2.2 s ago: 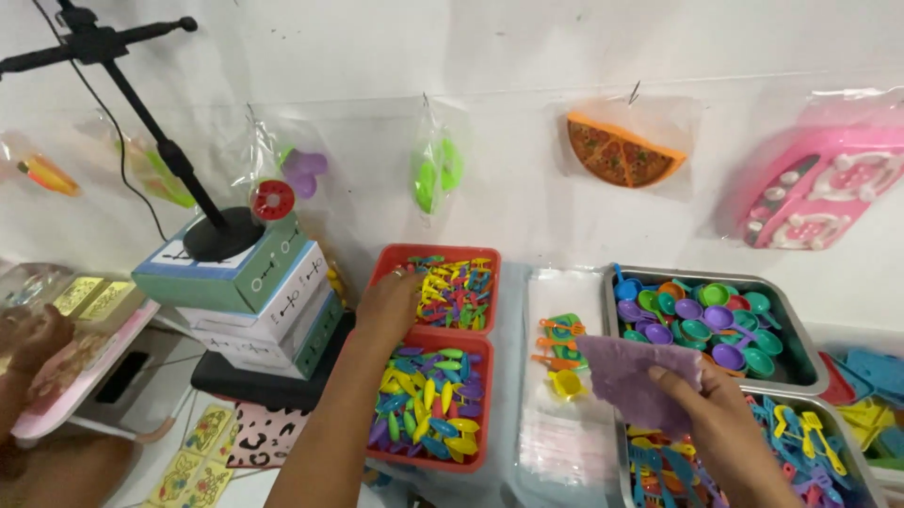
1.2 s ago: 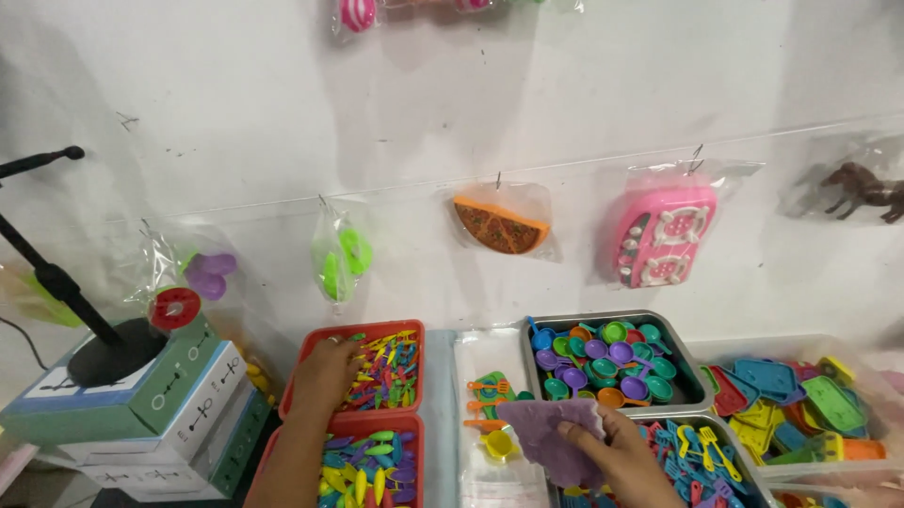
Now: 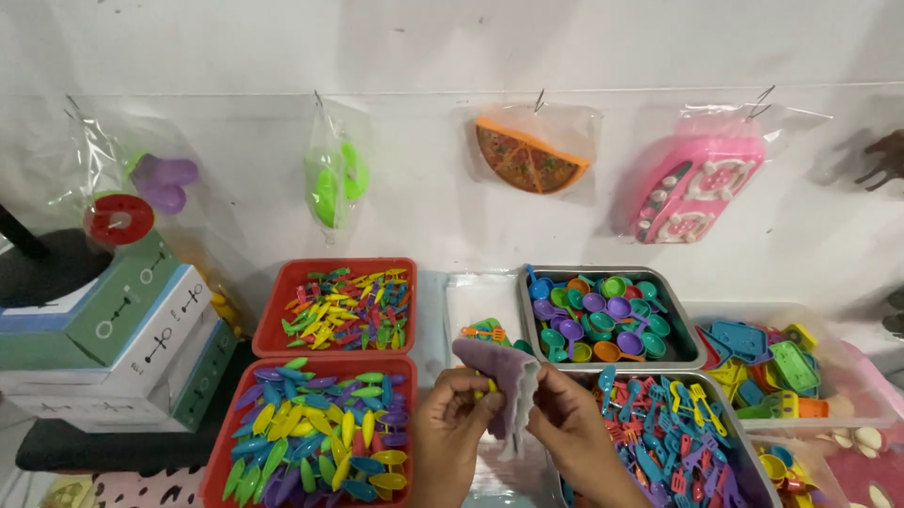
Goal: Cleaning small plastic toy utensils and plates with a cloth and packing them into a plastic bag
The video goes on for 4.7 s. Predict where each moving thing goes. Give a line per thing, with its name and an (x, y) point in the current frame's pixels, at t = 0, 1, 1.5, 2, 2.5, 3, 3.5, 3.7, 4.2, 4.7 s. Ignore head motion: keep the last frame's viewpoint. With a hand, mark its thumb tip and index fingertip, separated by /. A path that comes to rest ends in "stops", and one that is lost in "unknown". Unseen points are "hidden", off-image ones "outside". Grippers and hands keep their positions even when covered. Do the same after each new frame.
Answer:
purple cloth: (504, 381) (519, 378) (514, 383) (513, 398) (530, 365) (520, 390) (512, 391) (523, 389) (512, 390) (523, 364)
yellow toy tongs: (489, 387) (500, 381) (496, 386) (495, 379) (493, 373) (513, 370) (507, 379) (515, 378) (505, 373) (478, 350)
left hand: (496, 401)/(489, 389) (506, 396)/(503, 370) (508, 391)/(502, 375) (502, 396)/(498, 384) (488, 381)/(480, 369) (495, 389)/(500, 369) (493, 393)/(496, 362) (491, 404)/(504, 365) (492, 395)/(493, 364) (467, 357)/(459, 343)
right hand: (522, 417)/(511, 378) (519, 389)/(517, 379) (517, 393)/(514, 388) (516, 401)/(515, 391) (548, 369)/(536, 364) (509, 392)/(520, 382) (506, 393)/(511, 382) (509, 392)/(517, 379) (511, 388)/(512, 381) (551, 359)/(536, 355)

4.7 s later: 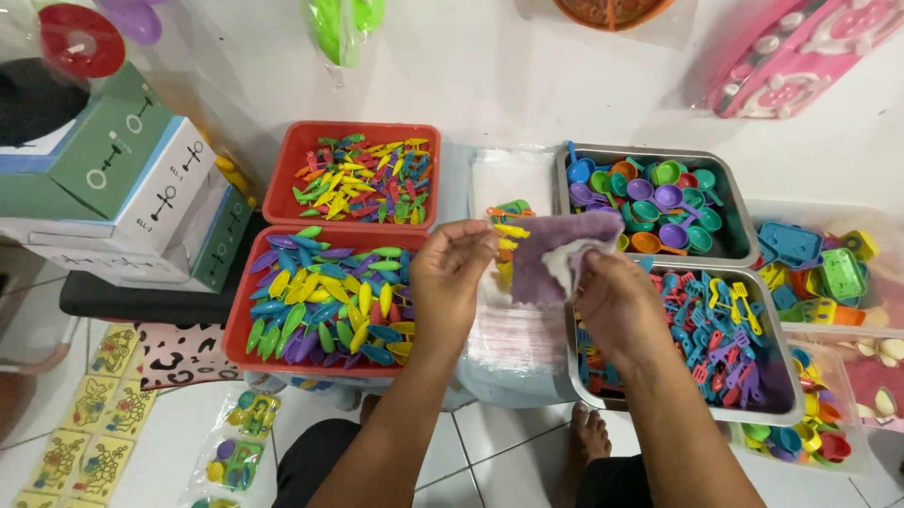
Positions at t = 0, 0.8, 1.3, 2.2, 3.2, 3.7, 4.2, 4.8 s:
purple cloth: (562, 254) (607, 251) (597, 253) (622, 237) (582, 214) (607, 209) (478, 266) (509, 269)
blue toy tongs: hidden hidden hidden hidden hidden (386, 259) (452, 245) (485, 247)
left hand: (498, 241)/(489, 225) (394, 256)/(391, 250) (377, 278)/(373, 257) (378, 272)/(374, 253) (358, 270)/(378, 249) (394, 272)/(391, 258) (472, 260)/(469, 233) (482, 270)/(486, 239)
right hand: (597, 250)/(579, 245) (652, 262)/(640, 241) (643, 256)/(629, 238) (681, 228)/(681, 224) (629, 206)/(622, 204) (656, 199)/(645, 195) (532, 242)/(476, 229) (512, 268)/(503, 255)

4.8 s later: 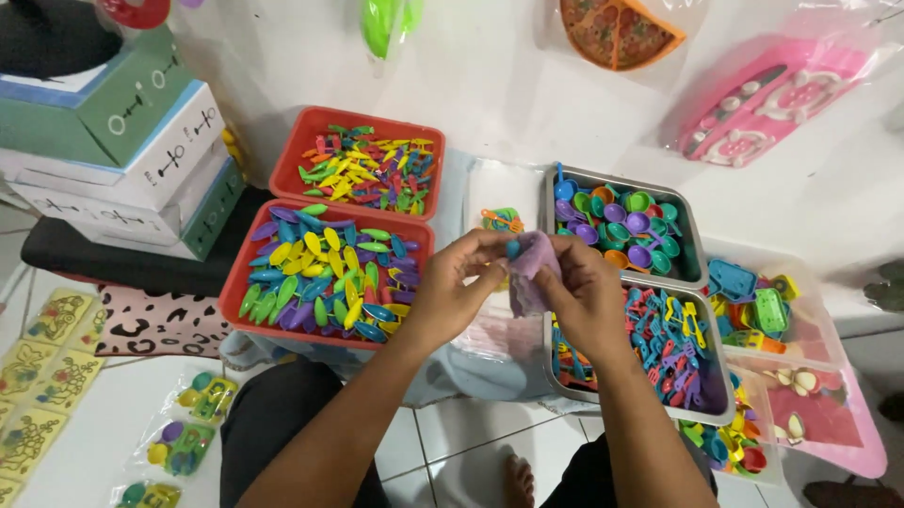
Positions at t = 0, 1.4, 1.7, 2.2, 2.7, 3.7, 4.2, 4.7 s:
purple cloth: (533, 271) (526, 279) (540, 272) (518, 289) (531, 281) stops
blue toy tongs: (513, 248) (509, 257) (525, 277) (503, 262) (512, 279) (516, 242) (526, 245) (525, 248)
left hand: (507, 269)/(514, 242) (514, 276)/(507, 252) (525, 294)/(518, 274) (505, 274)/(499, 259) (508, 284)/(502, 266) (502, 270)/(503, 252) (496, 274)/(508, 252) (496, 280)/(512, 252)
right hand: (535, 271)/(529, 258) (526, 267)/(519, 280) (524, 260)/(538, 294) (524, 285)/(509, 260) (553, 249)/(543, 288) (525, 268)/(521, 268) (526, 267)/(524, 266) (517, 272)/(522, 268)

